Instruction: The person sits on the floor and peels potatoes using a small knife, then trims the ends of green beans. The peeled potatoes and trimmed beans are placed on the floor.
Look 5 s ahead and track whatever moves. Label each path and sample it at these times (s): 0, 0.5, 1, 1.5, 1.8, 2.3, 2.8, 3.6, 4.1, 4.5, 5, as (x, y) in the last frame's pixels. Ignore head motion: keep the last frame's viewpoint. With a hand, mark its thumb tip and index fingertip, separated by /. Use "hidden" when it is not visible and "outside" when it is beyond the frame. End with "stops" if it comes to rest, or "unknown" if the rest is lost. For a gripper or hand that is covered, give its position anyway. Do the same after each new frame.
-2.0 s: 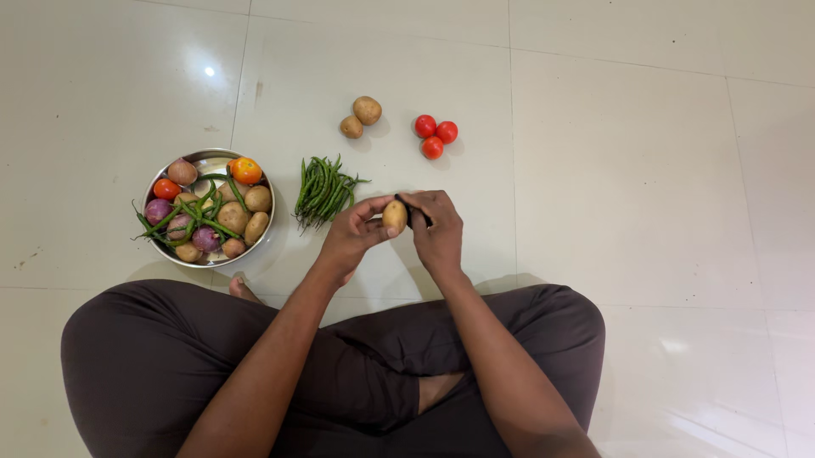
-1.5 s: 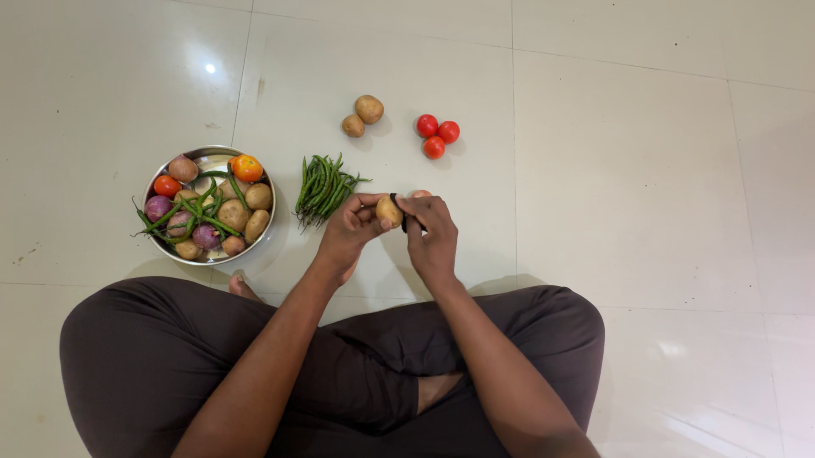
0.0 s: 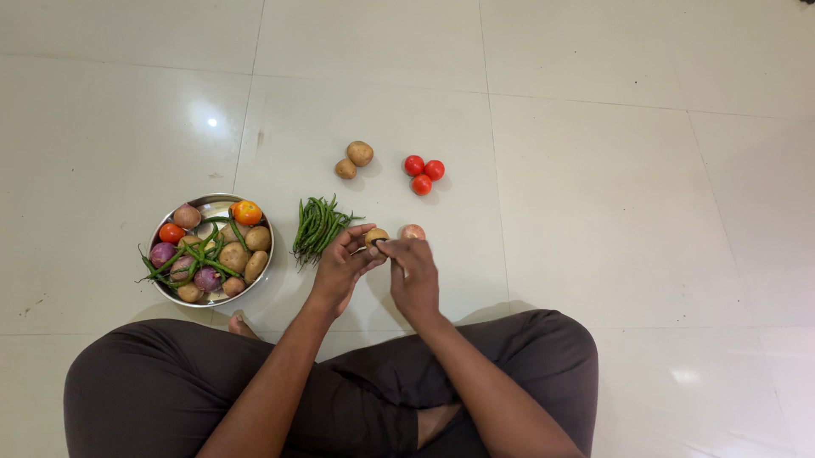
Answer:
small brown potato: (376, 239) (384, 245) (388, 250) (385, 251) (385, 251) (383, 244) (379, 247) (392, 258) stops
small black cloth: (382, 243) (397, 243) (406, 246) (389, 239) (395, 242) (397, 248) (387, 243) (405, 258) (405, 260) (393, 254) (408, 271)
left hand: (377, 249)/(374, 227) (382, 253)/(381, 232) (383, 257)/(384, 238) (383, 257)/(384, 236) (382, 256)/(384, 236) (374, 244)/(380, 230) (378, 253)/(377, 238) (389, 265)/(381, 241) (393, 273)/(385, 248) (391, 267)/(380, 247) (392, 265)/(388, 248)
right hand: (394, 256)/(383, 245) (400, 245)/(391, 230) (407, 243)/(391, 230) (400, 251)/(385, 238) (397, 253)/(384, 244) (405, 248)/(397, 232) (401, 256)/(390, 244) (409, 254)/(396, 241) (410, 259)/(394, 249) (405, 266)/(391, 256) (414, 268)/(406, 252)

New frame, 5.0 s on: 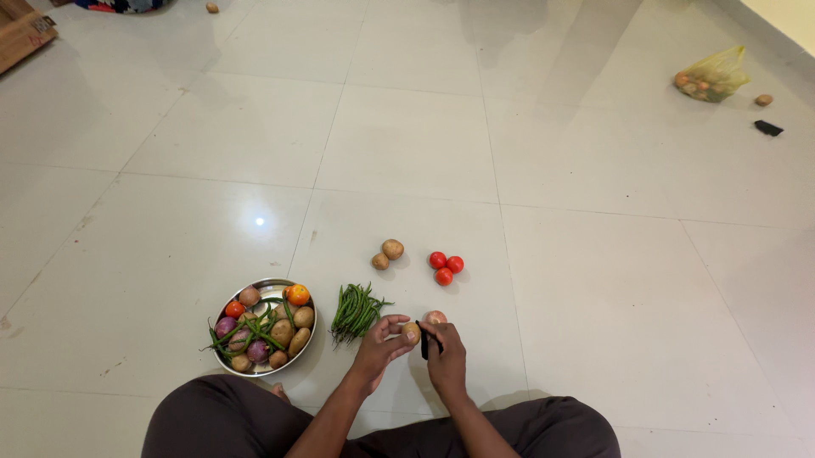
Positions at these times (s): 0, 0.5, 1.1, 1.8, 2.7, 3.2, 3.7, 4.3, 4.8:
small brown potato: (410, 332) (415, 349) (415, 345) (414, 328) (408, 312) (408, 314) (407, 320) stops
small black cloth: (425, 341) (420, 345) (425, 344) hidden hidden (422, 322) (422, 321) (420, 322) (414, 320)
left hand: (411, 334)/(408, 320) (411, 343)/(413, 339) (411, 338)/(413, 336) (413, 341)/(415, 323) (406, 333)/(406, 306) (404, 325)/(404, 302) (405, 326)/(408, 305) (406, 333)/(408, 309) (404, 336)/(402, 304)
right hand: (431, 338)/(424, 323) (430, 354)/(420, 340) (429, 352)/(421, 337) (427, 342)/(413, 328) (415, 330)/(401, 315) (426, 315)/(420, 301) (427, 318)/(414, 304) (426, 319)/(410, 302) (420, 320)/(404, 307)

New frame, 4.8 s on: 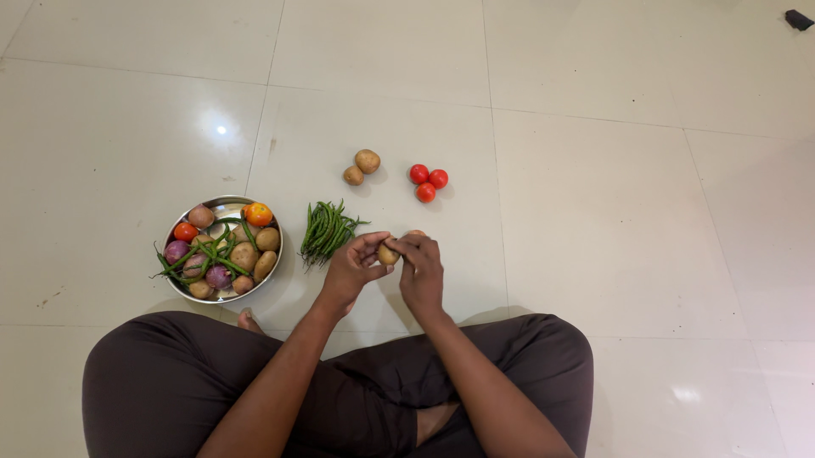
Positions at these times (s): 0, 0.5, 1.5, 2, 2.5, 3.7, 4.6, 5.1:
small black cloth: (401, 253) (384, 249) (407, 254) (407, 254) (402, 255) (404, 256) (392, 252) (396, 252)
left hand: (390, 269)/(388, 236) (386, 260)/(380, 230) (393, 263)/(390, 242) (391, 269)/(390, 239) (392, 269)/(389, 244) (390, 270)/(388, 242) (386, 264)/(384, 235) (385, 256)/(374, 247)

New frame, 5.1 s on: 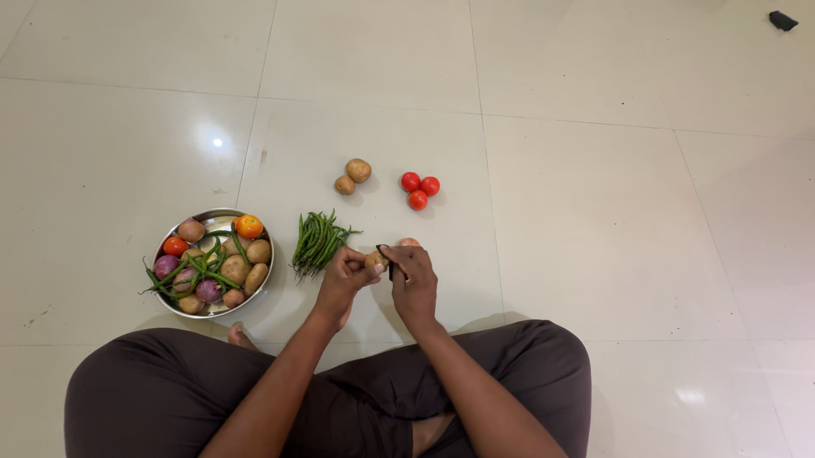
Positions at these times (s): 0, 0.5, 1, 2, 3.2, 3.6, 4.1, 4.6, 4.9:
left hand: (378, 266)/(367, 258) (383, 278)/(378, 256) (380, 279)/(377, 247) (379, 280)/(381, 249) (383, 282)/(380, 255) (381, 279)/(377, 250) (378, 269)/(376, 250) stops

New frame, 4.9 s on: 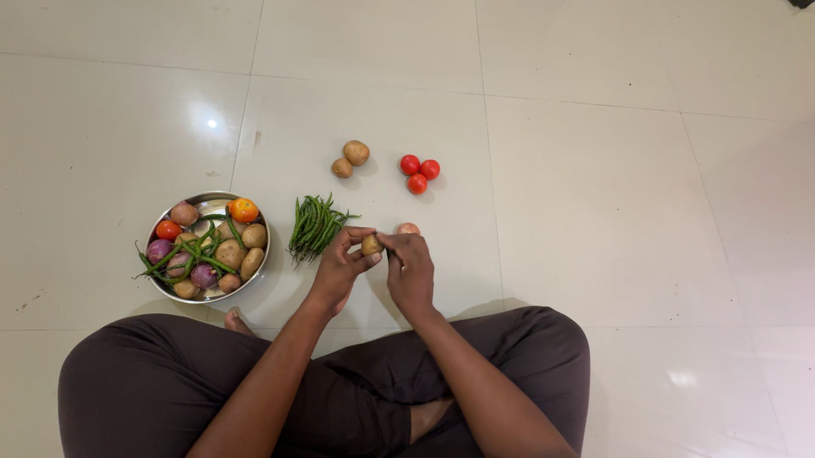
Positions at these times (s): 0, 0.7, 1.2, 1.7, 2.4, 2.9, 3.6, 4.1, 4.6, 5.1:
small brown potato: (372, 246) (375, 248) (378, 250) (373, 246) (385, 256) (374, 240) (378, 240) (376, 240) (379, 245) (370, 239)
left hand: (379, 258)/(373, 233) (379, 256)/(370, 233) (383, 264)/(374, 236) (380, 254)/(375, 235) (389, 264)/(385, 248) (376, 248)/(371, 237) (377, 257)/(375, 234) (378, 250)/(373, 231) (378, 250)/(377, 235) (367, 240)/(370, 231)

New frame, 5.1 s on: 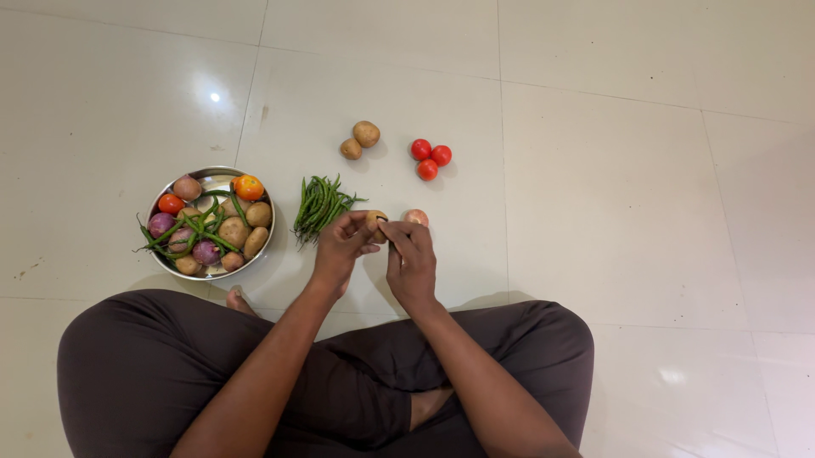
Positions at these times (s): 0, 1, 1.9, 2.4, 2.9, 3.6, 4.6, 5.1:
small brown potato: (376, 224) (383, 229) (378, 229) (378, 235) (385, 233) (389, 241) (386, 237) (377, 237)
small black cloth: (383, 225) (397, 237) (389, 235) (386, 233) (399, 239) (403, 237) (402, 236) (383, 232)
left hand: (373, 224)/(375, 216) (382, 237)/(381, 214) (380, 233)/(377, 214) (371, 224)/(375, 227) (383, 238)/(378, 220) (389, 254)/(379, 223) stops

